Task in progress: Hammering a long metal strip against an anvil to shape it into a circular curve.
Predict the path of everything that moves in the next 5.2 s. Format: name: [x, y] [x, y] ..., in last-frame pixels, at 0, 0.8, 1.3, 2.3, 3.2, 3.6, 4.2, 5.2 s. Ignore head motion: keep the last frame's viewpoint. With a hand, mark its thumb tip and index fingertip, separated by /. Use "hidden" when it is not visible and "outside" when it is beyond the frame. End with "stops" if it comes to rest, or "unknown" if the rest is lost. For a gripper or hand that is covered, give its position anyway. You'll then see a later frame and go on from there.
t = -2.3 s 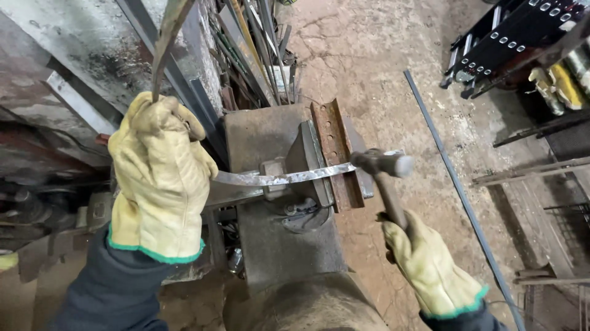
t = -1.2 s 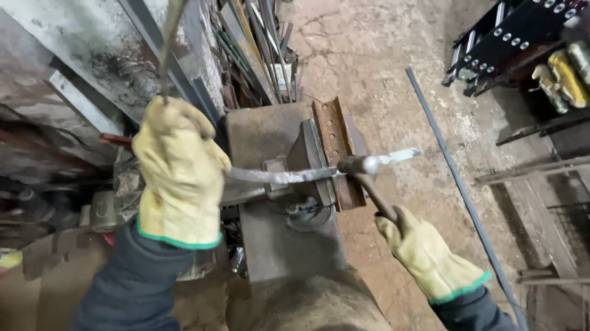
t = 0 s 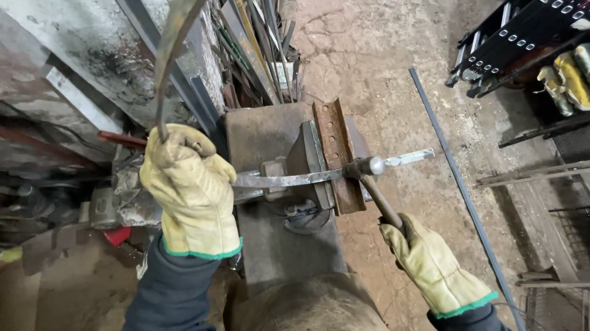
curved flat metal strip: [160, 101] [183, 104] [181, 100] [182, 111] [194, 89] [165, 66] [164, 99] [183, 116]
ball-peen hammer with wooden handle: [380, 198] [383, 201] [399, 200] [411, 205] [372, 149] [370, 149] [385, 204] [404, 195]
left hand: [158, 151]/[199, 145] [182, 137]/[214, 140] [190, 140]/[220, 141] [197, 143]/[224, 146] [194, 169]/[225, 162] [179, 162]/[220, 179] [190, 159]/[217, 168] [202, 145]/[224, 162]
right hand: [386, 228]/[392, 223] [394, 230]/[394, 227] [397, 227]/[400, 222] [403, 228]/[399, 221] [374, 173]/[383, 162] [374, 174]/[386, 158] [386, 234]/[392, 223] [395, 217]/[399, 205]

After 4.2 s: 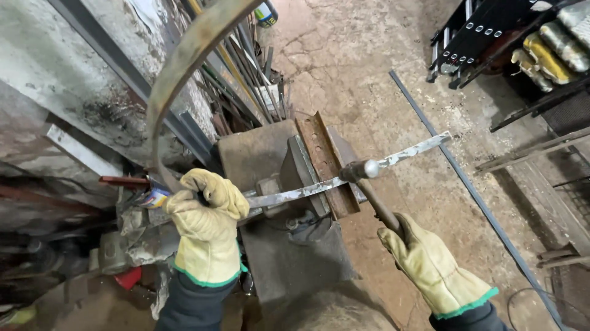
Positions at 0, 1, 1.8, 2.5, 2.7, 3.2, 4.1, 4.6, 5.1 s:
curved flat metal strip: [154, 138] [173, 150] [200, 158] [202, 174] [204, 178] [214, 184] [218, 192] [250, 191] [242, 190]
ball-peen hammer with wooden handle: [376, 202] [391, 191] [371, 187] [378, 182] [384, 191] [385, 182] [331, 151] [332, 151] [370, 196]
left hand: [183, 187]/[210, 192] [194, 173]/[216, 186] [209, 170]/[229, 181] [218, 175]/[238, 180] [223, 181]/[242, 183] [232, 182]/[247, 182] [239, 187]/[260, 194] [187, 186]/[207, 183] [117, 179]/[195, 177]
right hand: [381, 231]/[387, 220] [386, 213]/[389, 202] [379, 212]/[381, 208] [380, 216]/[386, 211] [381, 212]/[384, 206] [380, 215]/[383, 210] [343, 178]/[348, 157] [338, 178]/[347, 157] [376, 223]/[384, 209]

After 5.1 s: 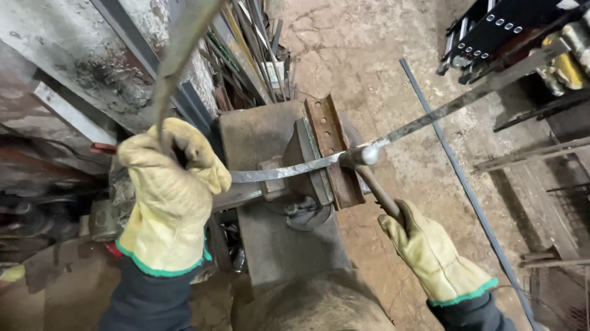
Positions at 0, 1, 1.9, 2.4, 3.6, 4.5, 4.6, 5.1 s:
curved flat metal strip: [249, 176] [263, 175] [284, 173] [292, 172] [284, 182] [265, 178] [270, 176] [280, 173]
ball-peen hammer with wooden handle: [378, 189] [387, 190] [404, 181] [389, 178] [333, 140] [376, 182] [392, 175] [378, 183]
left hand: [110, 153]/[197, 156] [156, 170]/[215, 159] [185, 178]/[233, 166] [192, 187]/[243, 168] [181, 174]/[230, 161] [166, 164]/[218, 164] [199, 155]/[222, 163] [177, 171]/[229, 163]
right hand: [381, 218]/[390, 204] [387, 212]/[391, 203] [395, 213]/[391, 205] [386, 211]/[390, 205] [344, 173]/[354, 154] [386, 212]/[389, 205] [388, 211]/[390, 207] [381, 212]/[386, 206]

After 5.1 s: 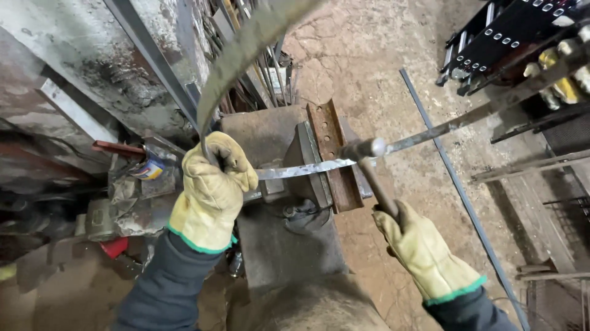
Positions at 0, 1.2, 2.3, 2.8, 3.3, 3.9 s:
curved flat metal strip: [281, 172] [301, 171] [348, 199] [355, 197] [376, 220] [350, 194]
ball-peen hammer with wooden handle: [377, 186] [382, 178] [316, 274] [327, 281] [327, 281] [316, 278]
left hand: [181, 165]/[231, 161] [200, 166]/[245, 163] [254, 195]/[264, 181] [249, 173]/[263, 179] [228, 114]/[227, 98] outside
right hand: [379, 215]/[385, 208] [379, 213]/[383, 208] [346, 315]/[353, 293] unknown

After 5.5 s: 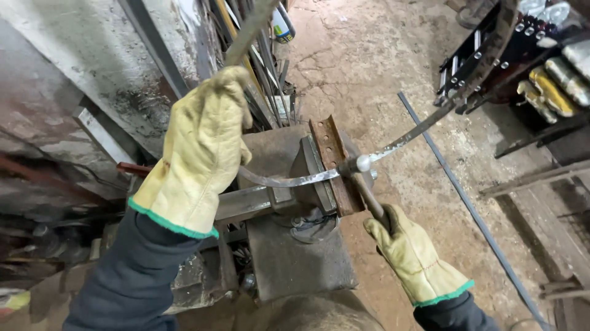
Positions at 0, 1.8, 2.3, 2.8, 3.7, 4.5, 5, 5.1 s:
curved flat metal strip: [300, 181] [316, 181] [312, 181] [297, 185] [284, 199] [275, 159] [237, 180] [230, 179]
ball-peen hammer with wooden handle: [367, 195] hidden hidden [330, 272] stops
left hand: [225, 87]/[248, 82] outside outside outside [217, 40]/[203, 18] [283, 136]/[286, 124] [235, 117]/[250, 120] [235, 121]/[248, 125]

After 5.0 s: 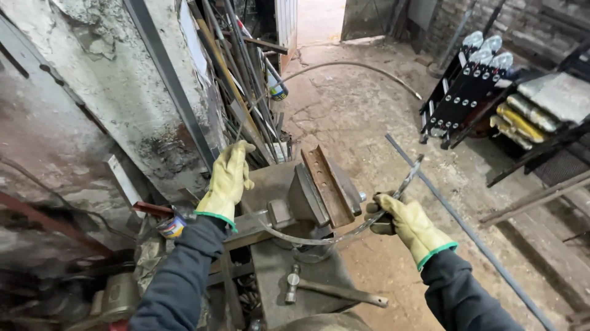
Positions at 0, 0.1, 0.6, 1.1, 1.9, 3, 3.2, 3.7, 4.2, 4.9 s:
curved flat metal strip: [242, 198] [236, 197] [216, 182] [219, 187] [237, 189] [298, 281] [298, 291] [287, 257] [303, 264] [314, 311]
left hand: [240, 145]/[252, 149] [240, 149]/[251, 153] [225, 117]/[234, 123] [225, 118]/[235, 124] [237, 131]/[249, 141] [278, 188]/[282, 181] [293, 176]/[296, 163] [275, 179]/[276, 173] [259, 199]/[253, 187] [271, 175]/[272, 169]
right hand: [386, 195]/[377, 197] [379, 204]/[372, 206] [370, 207]/[361, 202] [374, 205]/[365, 199] [394, 204]/[385, 200] [434, 201]/[429, 202] [432, 200]/[426, 199] [411, 200]/[404, 195] [394, 227]/[392, 220] [464, 215]/[440, 210]

